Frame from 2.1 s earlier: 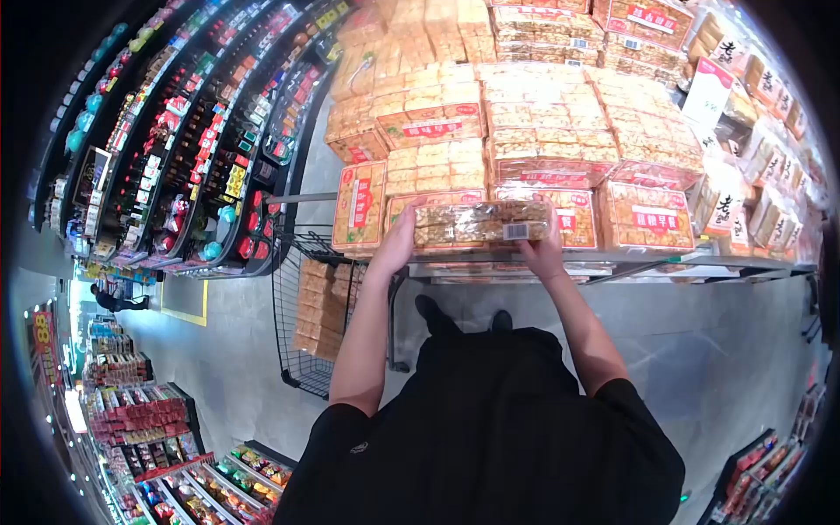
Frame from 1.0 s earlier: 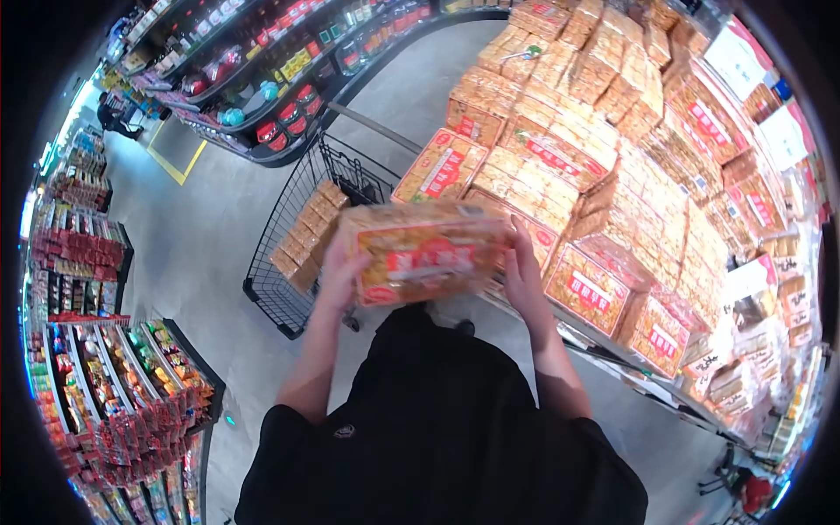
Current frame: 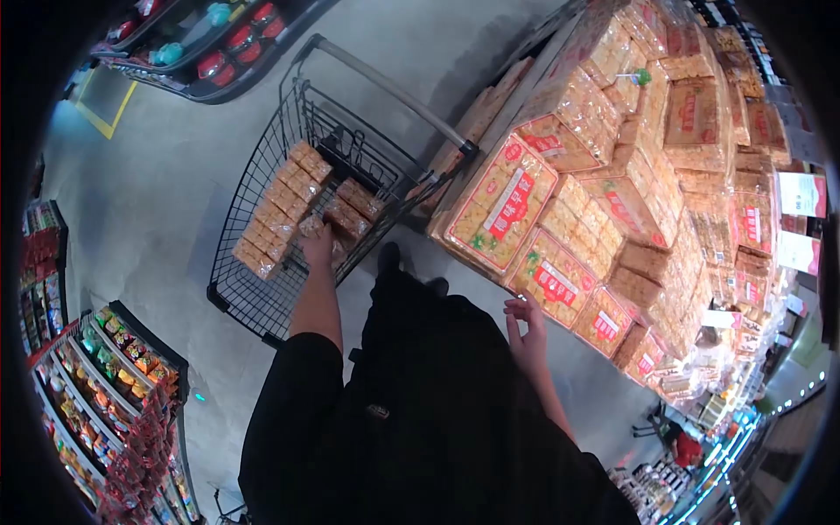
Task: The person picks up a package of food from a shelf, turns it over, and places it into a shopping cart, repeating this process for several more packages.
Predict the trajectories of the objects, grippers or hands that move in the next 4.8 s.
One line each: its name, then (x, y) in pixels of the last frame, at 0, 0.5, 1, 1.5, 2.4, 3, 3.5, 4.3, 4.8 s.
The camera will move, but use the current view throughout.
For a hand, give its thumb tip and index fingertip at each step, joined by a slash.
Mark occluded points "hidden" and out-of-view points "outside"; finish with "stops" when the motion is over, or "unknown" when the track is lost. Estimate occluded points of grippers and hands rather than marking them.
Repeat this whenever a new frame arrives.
clear biscuit pack with red label: (639, 295) (639, 295) (639, 295) (639, 295) (603, 363) (561, 296) (554, 283) (555, 278) (553, 275)
left hand: (330, 226)/(305, 240) (339, 236)/(313, 233) (347, 224)/(332, 215) (367, 221)/(362, 212) (579, 386)/(614, 379) (551, 324)/(591, 298) (546, 314)/(568, 277) (542, 304)/(567, 270) (550, 312)/(573, 276)
right hand: (508, 317)/(522, 290) (512, 322)/(527, 297) (532, 327)/(538, 313) (640, 377)/(622, 364) (607, 387)/(602, 375) (596, 346)/(631, 335) (586, 332)/(623, 314) (587, 328)/(620, 311) (576, 319)/(611, 301)

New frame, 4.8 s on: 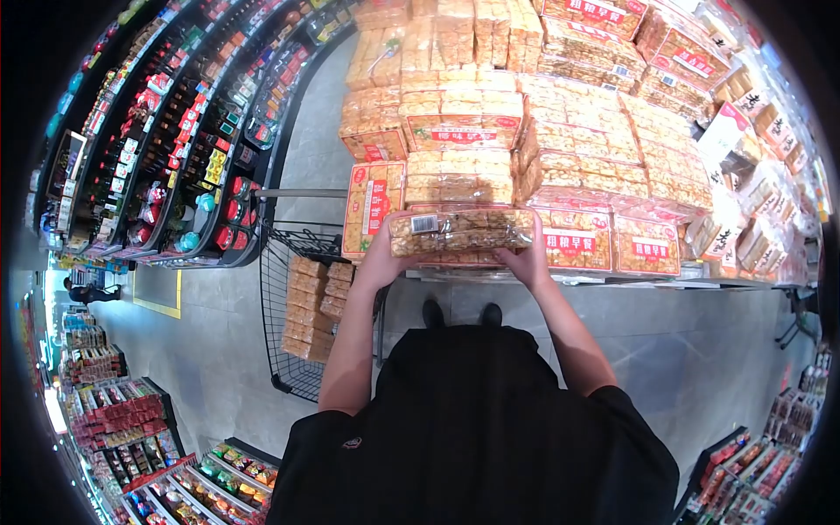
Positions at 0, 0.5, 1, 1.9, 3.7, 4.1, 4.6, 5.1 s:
clear biscuit pack with red label: (462, 231) (463, 231) (463, 232) (462, 263) (345, 329) (328, 323) stops
clear biscuit pack with red label: (591, 179) (591, 179) (591, 179) (591, 179) (591, 179) (591, 179) (585, 183) (587, 209)
right hand: (493, 250)/(518, 209) (493, 250)/(520, 209) (494, 250)/(521, 209) (501, 255)/(517, 218) (443, 252)/(437, 231) (441, 252)/(438, 230) (534, 282)/(546, 262) (603, 272)/(629, 259)

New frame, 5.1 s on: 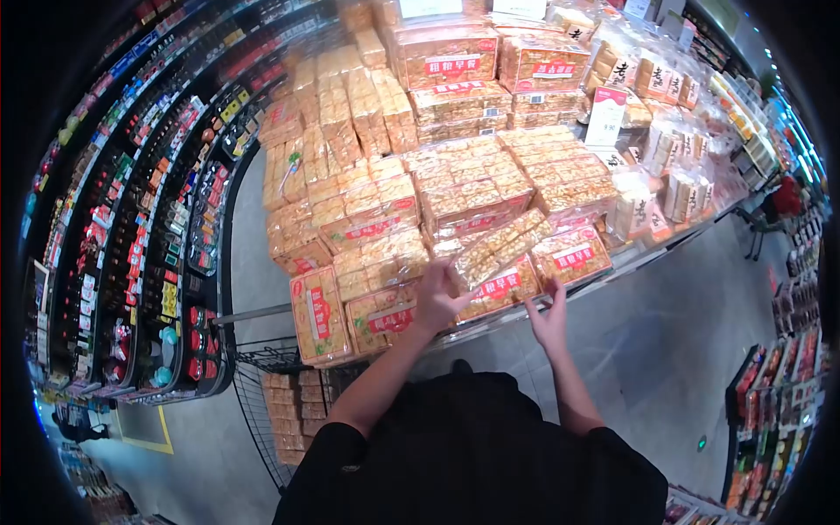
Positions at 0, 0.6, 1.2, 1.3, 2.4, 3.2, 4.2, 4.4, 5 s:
clear biscuit pack with red label: (500, 249) (412, 309) (402, 312) stops
left hand: (474, 290)/(451, 265) (348, 324)/(349, 310) (321, 322)/(340, 317) (320, 324)/(339, 318) (320, 322)/(347, 322) (363, 339)/(342, 317) stops
right hand: (531, 298)/(550, 276) (470, 295)/(462, 278) (428, 324)/(439, 273) (427, 323)/(441, 273) stops

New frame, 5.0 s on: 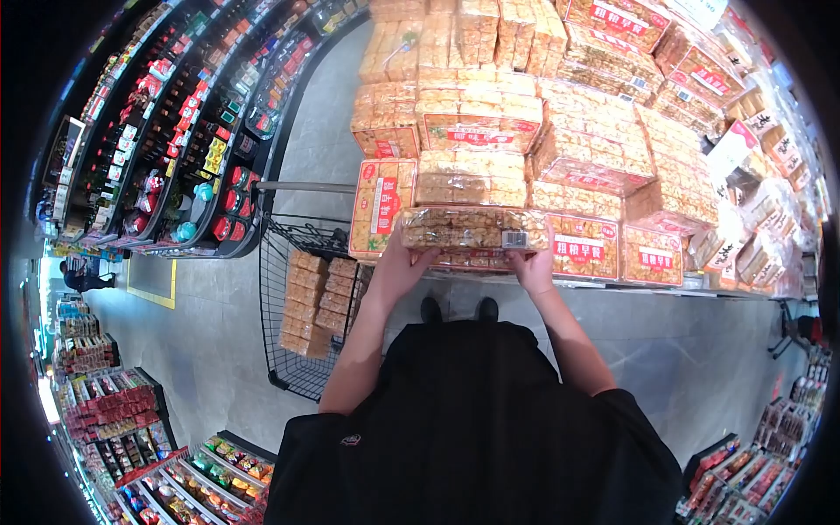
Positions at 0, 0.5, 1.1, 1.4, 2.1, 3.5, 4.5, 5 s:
clear biscuit pack with red label: (475, 230) (475, 230) (476, 230) (476, 229) (467, 242) (308, 340) hidden hidden
left hand: (435, 250)/(424, 220) (434, 252)/(423, 221) (435, 251)/(423, 221) (435, 251)/(424, 221) (426, 264)/(405, 225) (320, 336)/(313, 348) (399, 181)/(389, 163) (576, 183)/(589, 150)
right hand: (504, 252)/(539, 217) (504, 252)/(537, 217) (504, 252)/(539, 217) (504, 252)/(538, 216) (513, 231)/(534, 203) (388, 286)/(380, 259) (471, 281)/(478, 283) (560, 293)/(562, 287)

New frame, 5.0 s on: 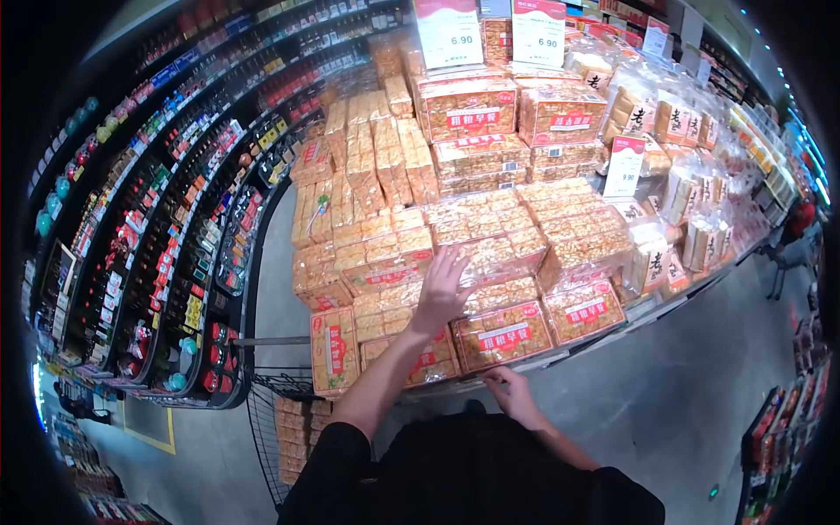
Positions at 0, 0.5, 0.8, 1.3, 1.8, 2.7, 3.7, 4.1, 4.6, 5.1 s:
clear biscuit pack with red label: (492, 261) (500, 279) (461, 316) (416, 347) (418, 361) (416, 359) (414, 357) (413, 356) (418, 357) (383, 393)
left hand: (470, 287)/(468, 256) (474, 302)/(464, 275) (438, 341)/(412, 312) (379, 381)/(354, 360) (347, 363)/(363, 360) (338, 344)/(356, 357) (335, 343)/(354, 360) (334, 350)/(352, 360) (377, 387)/(357, 363) (330, 433)/(314, 405)
right hand: (488, 381)/(489, 376) (524, 338)/(536, 316) (493, 335)/(518, 292) (449, 350)/(459, 309) (455, 351)/(453, 326) (438, 366)/(449, 323) (440, 364)/(448, 322) (439, 363)/(451, 322) (448, 358)/(454, 326) (411, 372)/(412, 355)

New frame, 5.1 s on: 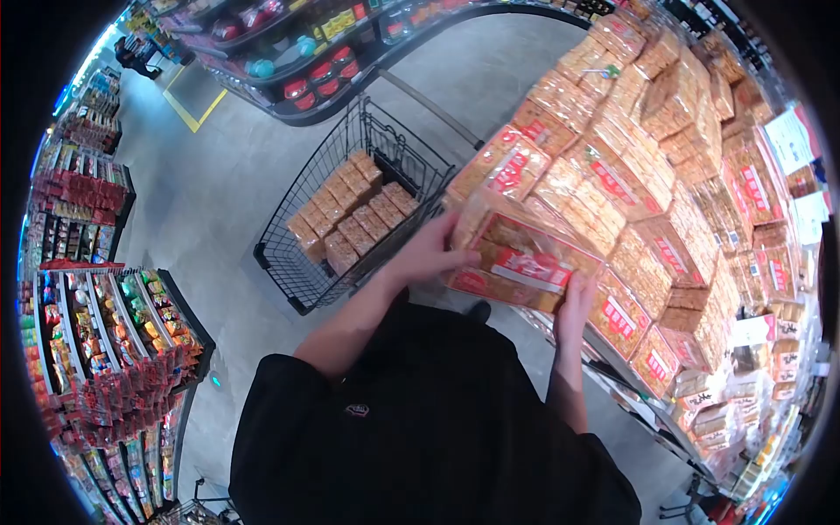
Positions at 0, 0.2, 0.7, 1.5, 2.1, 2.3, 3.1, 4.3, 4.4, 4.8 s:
clear biscuit pack with red label: (518, 257) (400, 225) (302, 260) (332, 268) (330, 267) (330, 264) (329, 269) hidden hidden hidden
pale biscuit pack with red label: (304, 235) (304, 235) (304, 235) (304, 235) (304, 235) (304, 235) (305, 234) (351, 242) (379, 248) (504, 253)
left hand: (476, 257)/(477, 210) (346, 225)/(343, 193) (289, 260)/(275, 264) (335, 264)/(320, 259) (338, 264)/(337, 269) (352, 260)/(351, 264) (312, 229)/(301, 228) (283, 234)/(309, 225) (312, 237)/(340, 226) (453, 241)/(476, 200)
right hand: (569, 272)/(577, 259) (473, 253)/(485, 226) (411, 280)/(422, 258) (466, 328)/(472, 326) (418, 298)/(425, 305) (410, 294)/(417, 301) (438, 337)/(446, 336) (405, 241)/(401, 233) (428, 255)/(435, 241) (519, 304)/(562, 275)

